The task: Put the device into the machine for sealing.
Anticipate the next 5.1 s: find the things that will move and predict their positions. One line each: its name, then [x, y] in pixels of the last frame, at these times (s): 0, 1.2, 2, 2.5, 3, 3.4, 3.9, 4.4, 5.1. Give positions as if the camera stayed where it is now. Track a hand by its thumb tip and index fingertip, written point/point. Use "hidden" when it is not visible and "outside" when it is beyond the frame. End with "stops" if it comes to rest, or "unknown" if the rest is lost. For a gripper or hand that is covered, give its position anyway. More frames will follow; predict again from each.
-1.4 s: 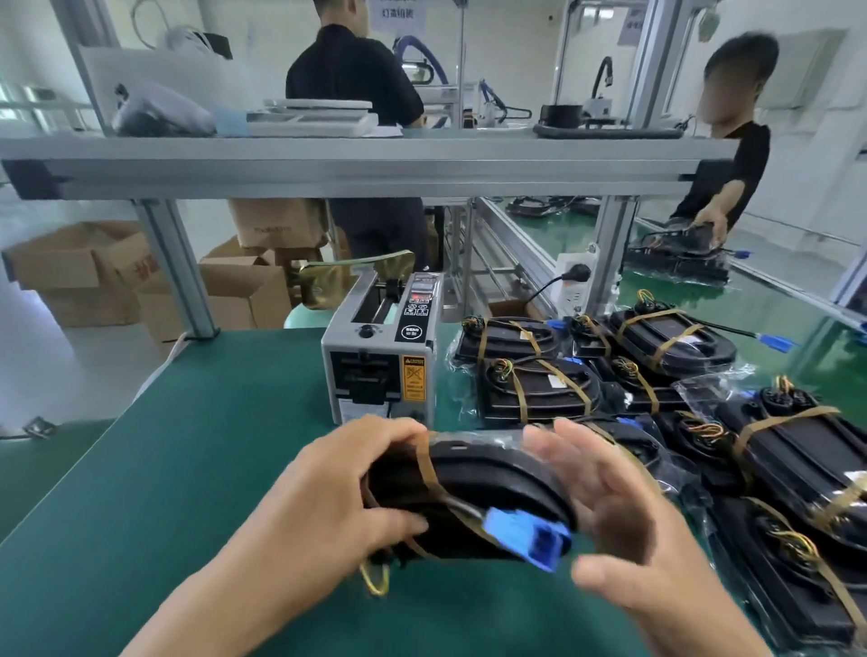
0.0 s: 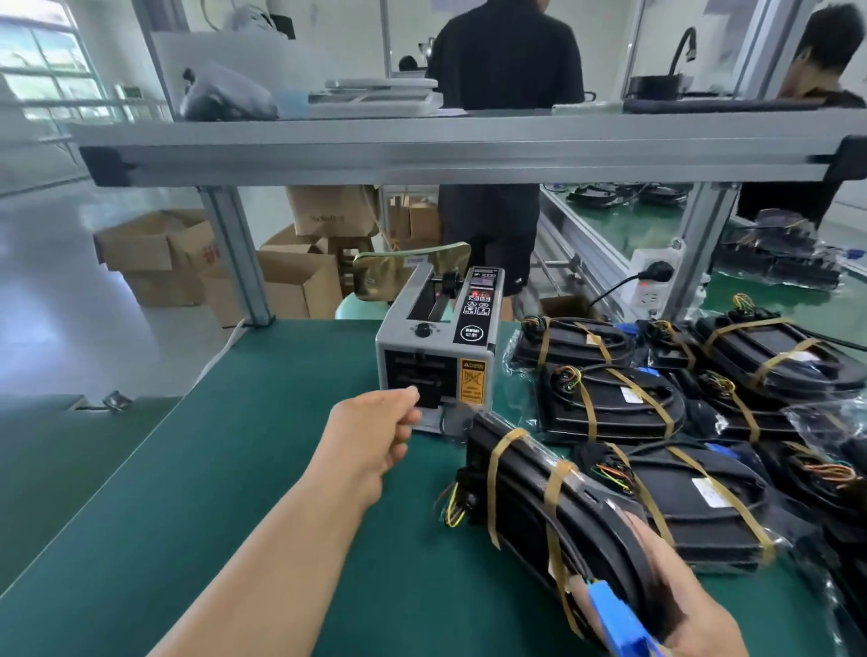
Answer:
black lamp unit with blue connector: hidden hidden [534, 537] [541, 552] [542, 554] [550, 562] [540, 555] [546, 549] [522, 530]

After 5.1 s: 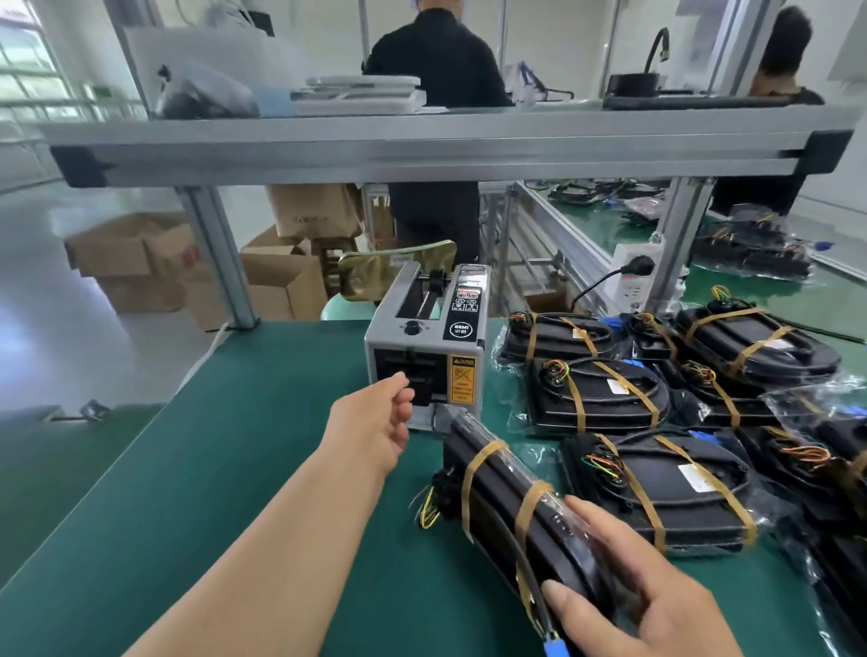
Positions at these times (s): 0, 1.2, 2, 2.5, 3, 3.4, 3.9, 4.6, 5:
black lamp unit with blue connector: [518, 522] [516, 523] [534, 555] [520, 549] [521, 555] [521, 558] [510, 563] [550, 515] [562, 512]
small piece of black tape: hidden [433, 430] [408, 421] hidden hidden hidden hidden hidden hidden
left hand: [407, 379]/[409, 387] [428, 425]/[434, 432] [406, 419]/[401, 431] [445, 422]/[447, 432] [446, 435]/[452, 446] [448, 437]/[438, 439] [440, 428]/[443, 444] [401, 376]/[405, 384] [416, 371]/[411, 373]
right hand: [534, 615]/[550, 511] [525, 635]/[540, 519] [441, 401]/[451, 407] [457, 398]/[464, 421] [455, 399]/[462, 421] [454, 402]/[462, 423] [410, 435]/[450, 436] [528, 468]/[524, 427] [550, 501]/[567, 447]

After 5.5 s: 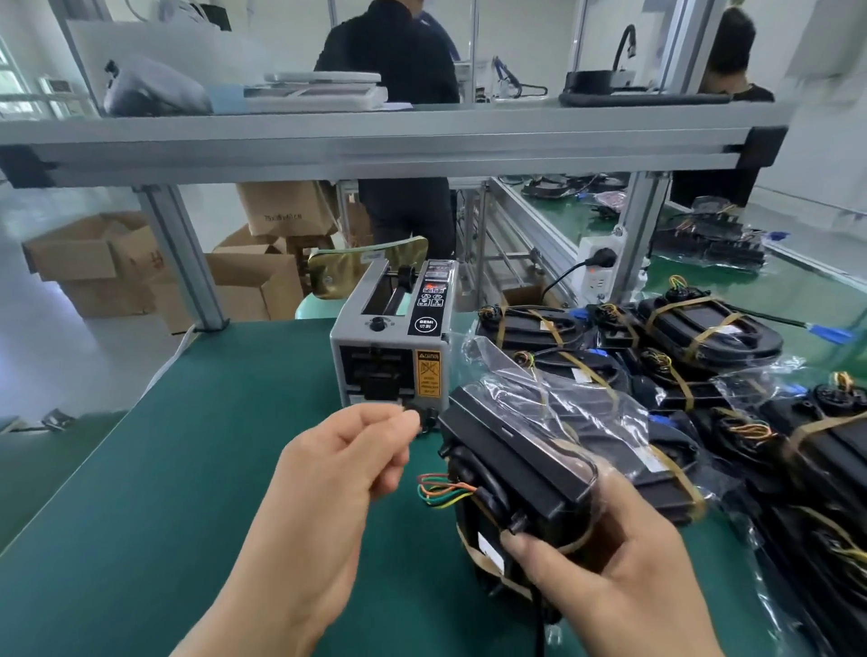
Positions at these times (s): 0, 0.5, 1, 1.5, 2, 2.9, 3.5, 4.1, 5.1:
black lamp unit with blue connector: [518, 494] [511, 498] [503, 494] [501, 496] [499, 501] [507, 495] [477, 478] [459, 510] [443, 503]
left hand: [423, 418]/[412, 452] [481, 437]/[480, 457] [476, 437]/[483, 461] [478, 434]/[481, 457] [474, 435]/[461, 463] [493, 469]/[440, 440] [446, 514]/[456, 422] [444, 519]/[477, 434] [381, 368]/[379, 375]
right hand: [490, 576]/[514, 461] [478, 566]/[497, 461] [473, 566]/[493, 461] [476, 559]/[489, 453] [475, 560]/[490, 445] [485, 570]/[499, 467] [610, 574]/[594, 417] [545, 438]/[511, 461] [509, 573]/[502, 502]

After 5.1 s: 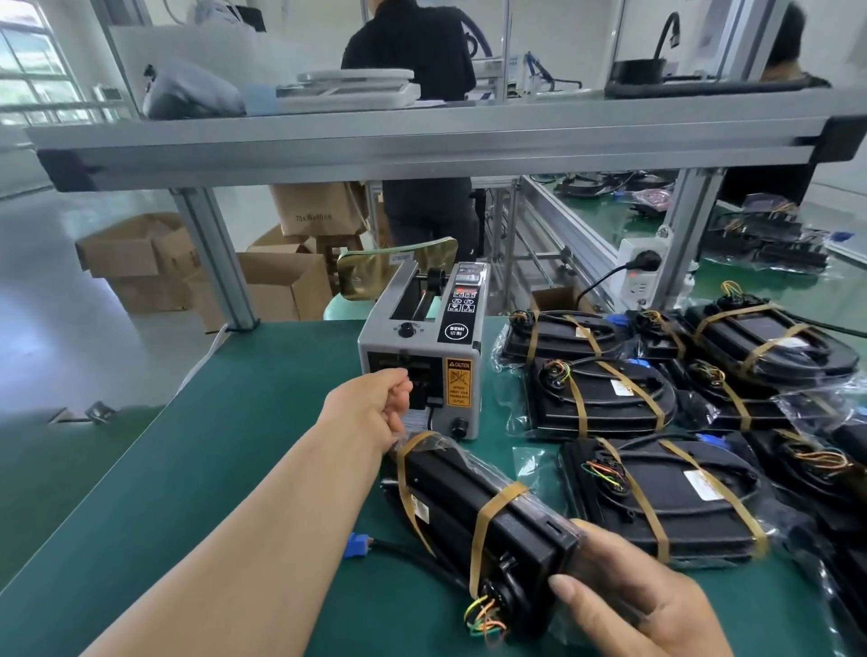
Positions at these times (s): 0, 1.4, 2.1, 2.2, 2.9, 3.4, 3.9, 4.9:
black lamp unit with blue connector: [474, 528] [496, 592] [493, 583] [492, 594] [473, 552] [472, 550] [462, 525] [468, 534]
left hand: [409, 375]/[407, 383] [518, 553]/[508, 574] [500, 530]/[486, 521] [515, 545]/[489, 522] [421, 476]/[430, 454] [417, 445]/[416, 459] [395, 382]/[402, 389] [412, 394]/[401, 411]
right hand: [547, 611]/[539, 531] [574, 569]/[510, 558] [579, 577]/[511, 564] [573, 579]/[510, 572] [438, 500]/[449, 491] [441, 494]/[447, 480] [420, 438]/[467, 458] [452, 422]/[473, 468]

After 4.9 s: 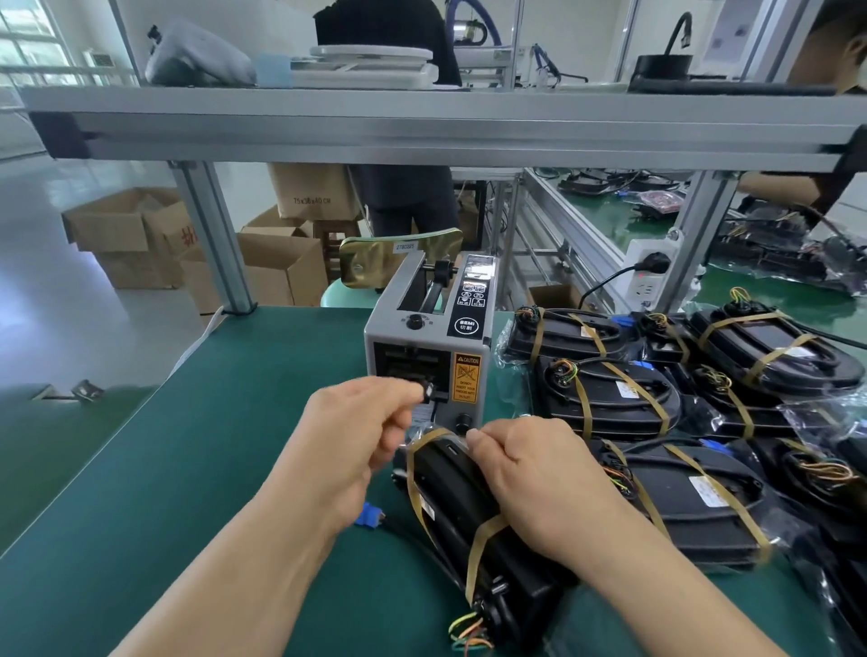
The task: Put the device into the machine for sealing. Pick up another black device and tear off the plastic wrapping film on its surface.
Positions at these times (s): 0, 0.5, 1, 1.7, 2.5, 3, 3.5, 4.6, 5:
black lamp unit with blue connector: [477, 535] [477, 551] [473, 551] [470, 552] [476, 553] [509, 586] [470, 598] hidden hidden
left hand: [423, 390]/[411, 407] [446, 445]/[440, 470] [436, 446]/[428, 469] [441, 441]/[405, 447] [393, 436]/[391, 453] [346, 500]/[349, 490] [344, 561]/[343, 454] unknown
right hand: [464, 420]/[483, 468] [458, 428]/[482, 477] [455, 424]/[460, 462] [450, 429]/[472, 481] [433, 526]/[463, 481] [551, 624]/[527, 505] outside/[506, 507] unknown

